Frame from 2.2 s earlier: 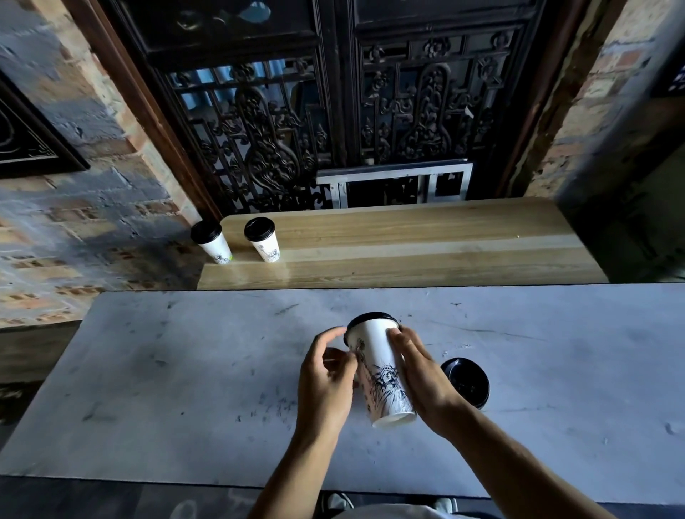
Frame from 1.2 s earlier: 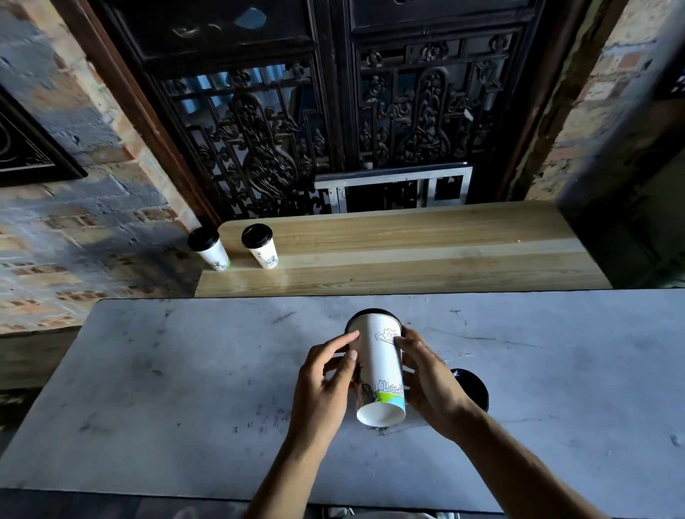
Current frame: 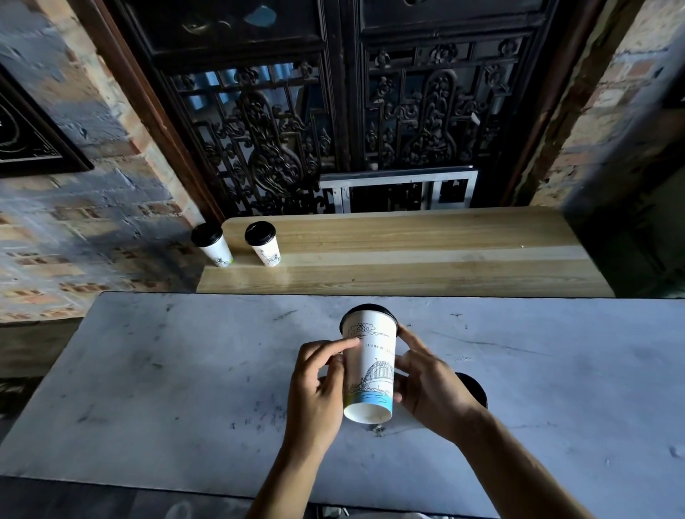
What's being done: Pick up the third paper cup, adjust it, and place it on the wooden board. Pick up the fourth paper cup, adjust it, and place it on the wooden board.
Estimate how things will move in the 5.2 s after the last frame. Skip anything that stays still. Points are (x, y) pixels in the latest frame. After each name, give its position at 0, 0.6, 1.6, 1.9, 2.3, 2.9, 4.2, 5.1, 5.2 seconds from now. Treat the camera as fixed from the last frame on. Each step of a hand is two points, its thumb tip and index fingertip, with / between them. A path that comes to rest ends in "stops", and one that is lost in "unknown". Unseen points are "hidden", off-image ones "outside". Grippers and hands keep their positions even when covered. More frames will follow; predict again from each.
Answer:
white paper cup with black lid: (369, 363) (368, 359) (363, 362) (364, 363) (364, 356) (368, 355) (337, 250) (342, 239) (341, 241)
left hand: (335, 358)/(358, 341) (351, 354)/(346, 345) (339, 360)/(348, 342) (349, 357)/(342, 350) (338, 362)/(340, 355) (332, 370)/(348, 341) (332, 275)/(327, 258) (336, 266)/(324, 245) (333, 270)/(317, 248)
right hand: (400, 361)/(385, 328) (385, 353)/(378, 320) (386, 357)/(376, 335) (391, 358)/(376, 333) (385, 352)/(376, 324) (384, 352)/(375, 328) (336, 273)/(344, 247) (352, 265)/(360, 242) (359, 269)/(369, 245)

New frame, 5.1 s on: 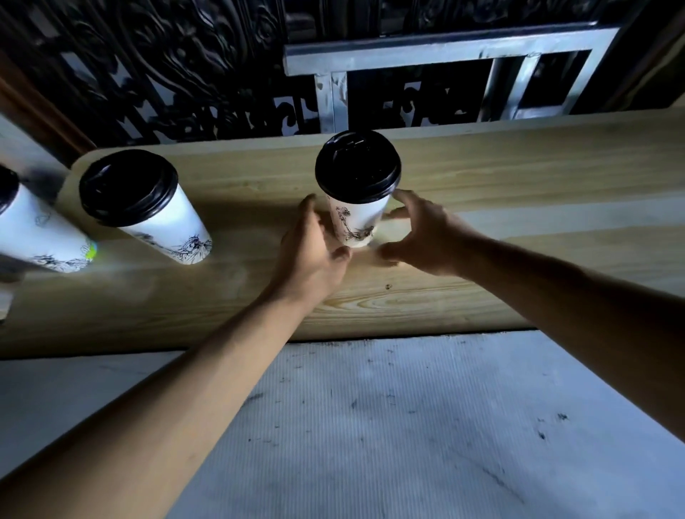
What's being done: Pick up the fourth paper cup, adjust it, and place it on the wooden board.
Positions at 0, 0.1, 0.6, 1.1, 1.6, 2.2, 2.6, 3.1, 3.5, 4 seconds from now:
left hand: (343, 254)/(311, 205) (340, 267)/(295, 213) outside/(571, 427) outside unknown
right hand: (383, 253)/(394, 194) (408, 264)/(421, 202) outside unknown

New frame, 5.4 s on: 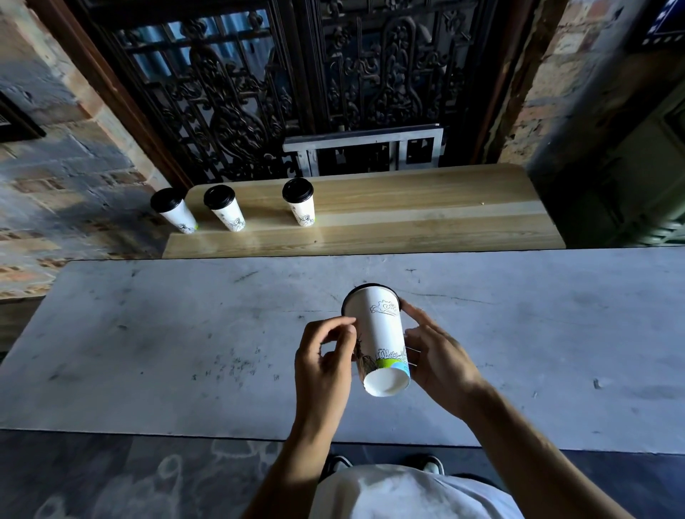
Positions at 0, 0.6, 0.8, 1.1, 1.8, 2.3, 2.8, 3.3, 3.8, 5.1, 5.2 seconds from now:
left hand: (347, 332)/(354, 323) (343, 344)/(355, 324) (342, 347)/(360, 328) (341, 355)/(368, 335) (354, 340)/(354, 331) (346, 347)/(364, 328) (346, 348)/(364, 337) (351, 350)/(357, 338) (360, 348)/(354, 341) (348, 339)/(346, 321) (347, 341)/(346, 322)
right hand: (407, 336)/(392, 304) (401, 333)/(392, 305) (400, 332)/(390, 307) (400, 327)/(393, 302) (403, 332)/(394, 308) (399, 330)/(384, 315) (401, 340)/(387, 315) (397, 336)/(385, 318) (395, 336)/(380, 325) (394, 337)/(383, 320) (396, 339)/(385, 318)

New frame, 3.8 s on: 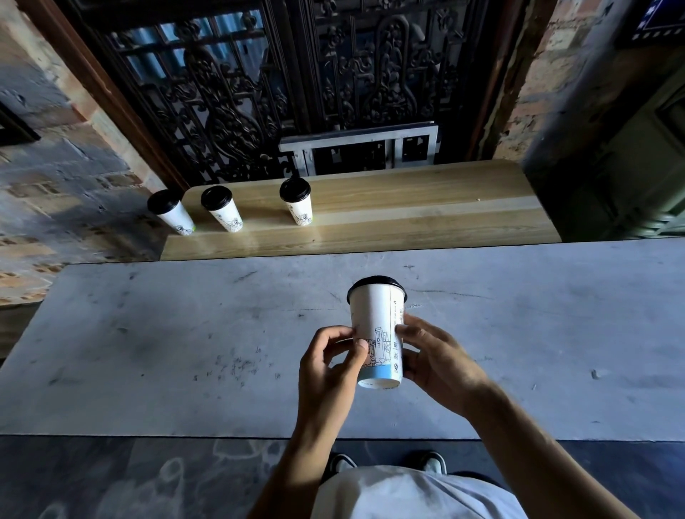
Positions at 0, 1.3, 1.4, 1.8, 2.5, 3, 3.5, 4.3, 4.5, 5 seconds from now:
white paper cup with black lid: (378, 332) (372, 326) (372, 324) (373, 324) (378, 322) (373, 324) (351, 313) (359, 223) (367, 205) (363, 195)
left hand: (360, 342)/(355, 336) (349, 334)/(347, 316) (348, 336)/(346, 318) (344, 342)/(354, 321) (355, 338)/(355, 323) (348, 341)/(351, 328) (340, 330)/(331, 311) (360, 243)/(341, 229) (366, 230)/(358, 206) (361, 219)/(352, 198)
right hand: (396, 330)/(380, 320) (394, 331)/(383, 314) (396, 333)/(385, 312) (392, 332)/(384, 312) (402, 333)/(388, 307) (389, 339)/(382, 313) (361, 333)/(367, 299) (359, 249)/(367, 235) (368, 227)/(376, 211) (366, 214)/(367, 195)

